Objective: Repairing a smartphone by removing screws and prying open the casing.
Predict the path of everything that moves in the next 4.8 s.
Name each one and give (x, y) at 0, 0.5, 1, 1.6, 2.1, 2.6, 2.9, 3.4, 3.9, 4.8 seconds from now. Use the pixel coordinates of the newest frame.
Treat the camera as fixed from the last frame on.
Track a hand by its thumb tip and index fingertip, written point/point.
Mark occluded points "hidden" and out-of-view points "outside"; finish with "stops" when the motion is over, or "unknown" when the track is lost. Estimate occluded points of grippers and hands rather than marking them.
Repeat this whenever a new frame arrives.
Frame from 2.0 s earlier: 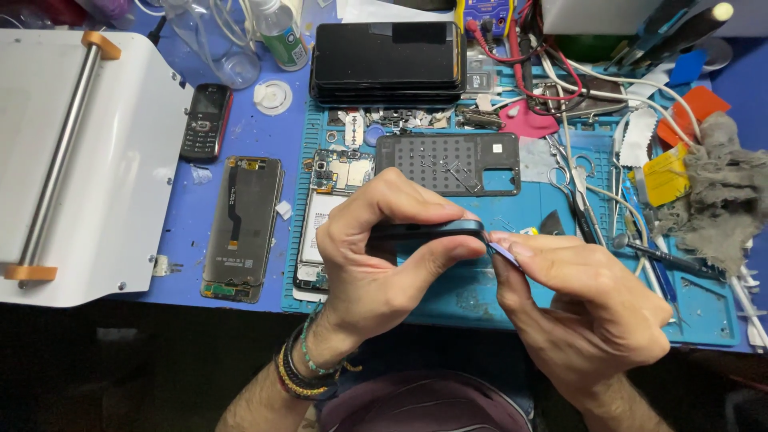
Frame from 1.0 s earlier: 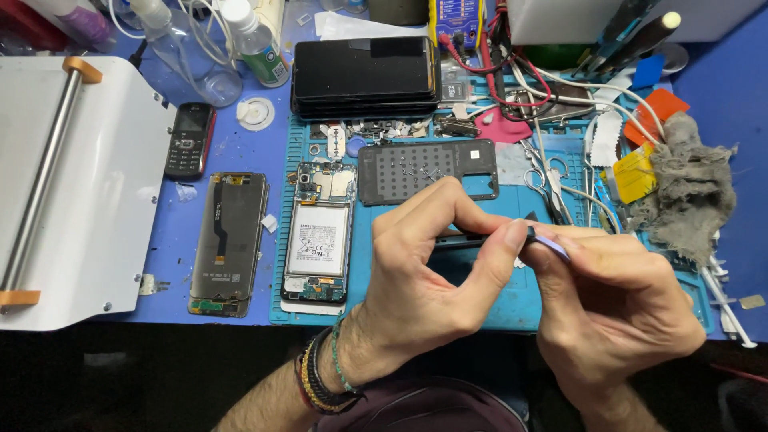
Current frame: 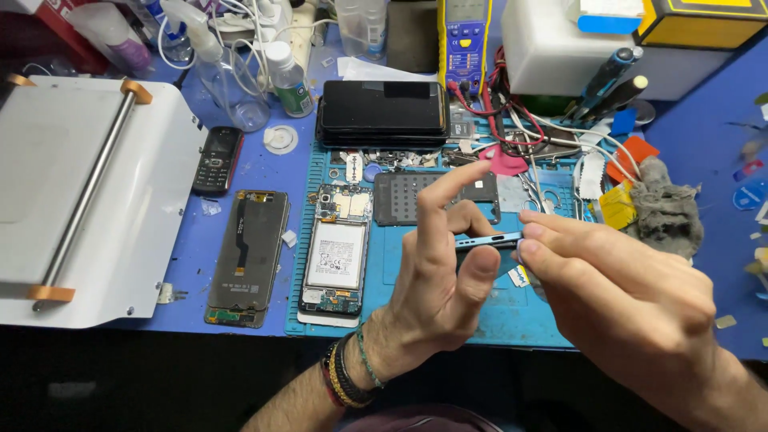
dark blue smartphone: (478, 242) (536, 258) (479, 285) (486, 282) (499, 263) (495, 275) (503, 276) (507, 277) (454, 282) (453, 288)
purple plastic pry pick: (576, 263) (601, 274) (566, 315) (579, 308) (572, 273) (548, 279) (560, 288) (566, 293) (542, 304) (549, 306)
left hand: (499, 249)/(474, 164) (519, 257)/(533, 219) (544, 292)/(525, 275) (544, 288)/(529, 273) (514, 285)/(480, 252) (524, 288)/(507, 270) (529, 288)/(511, 270) (533, 285)/(516, 269) (527, 291)/(495, 284) (518, 287)/(496, 296)
right hand: (533, 259)/(534, 255) (593, 271)/(612, 269) (561, 315)/(581, 321) (565, 310)/(595, 314) (571, 277)/(603, 272) (561, 290)/(580, 288) (558, 294)/(587, 286) (555, 295)/(594, 299) (533, 309)/(565, 316) (538, 309)/(573, 318)

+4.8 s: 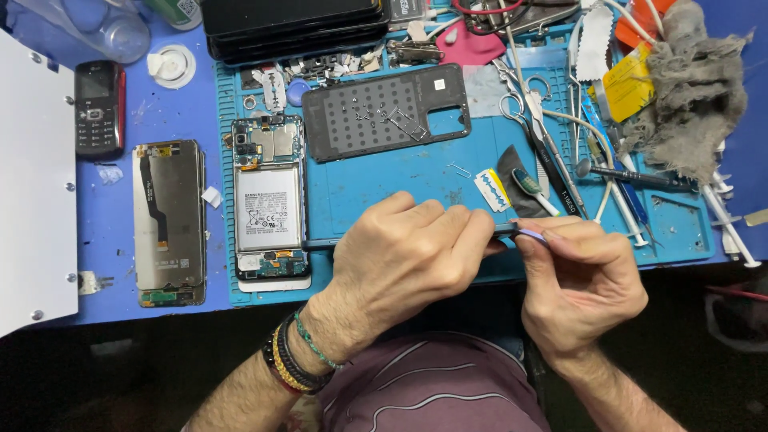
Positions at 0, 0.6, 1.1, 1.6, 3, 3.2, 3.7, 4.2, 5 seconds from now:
dark blue smartphone: (410, 236) (411, 236) (413, 238) (414, 237) (372, 230) (378, 238) (362, 243) (370, 246) (413, 242)
purple plastic pry pick: (530, 235) (526, 233) (529, 239) (534, 237) (492, 237) (488, 242) (460, 240) (445, 239) (458, 242)
left hand: (489, 223)/(462, 239) (492, 225)/(459, 237) (495, 235)/(463, 239) (488, 229)/(463, 241) (393, 244)/(346, 177) (360, 214)/(352, 228) (310, 210)/(376, 231) (335, 209)/(387, 232) (387, 209)/(383, 258)
right hand: (518, 239)/(558, 247) (514, 241)/(552, 247) (521, 241)/(556, 251) (524, 239)/(563, 249) (495, 236)/(507, 241) (486, 241)/(506, 252) (456, 235)/(477, 248) (438, 234)/(467, 249) (450, 243)/(493, 253)

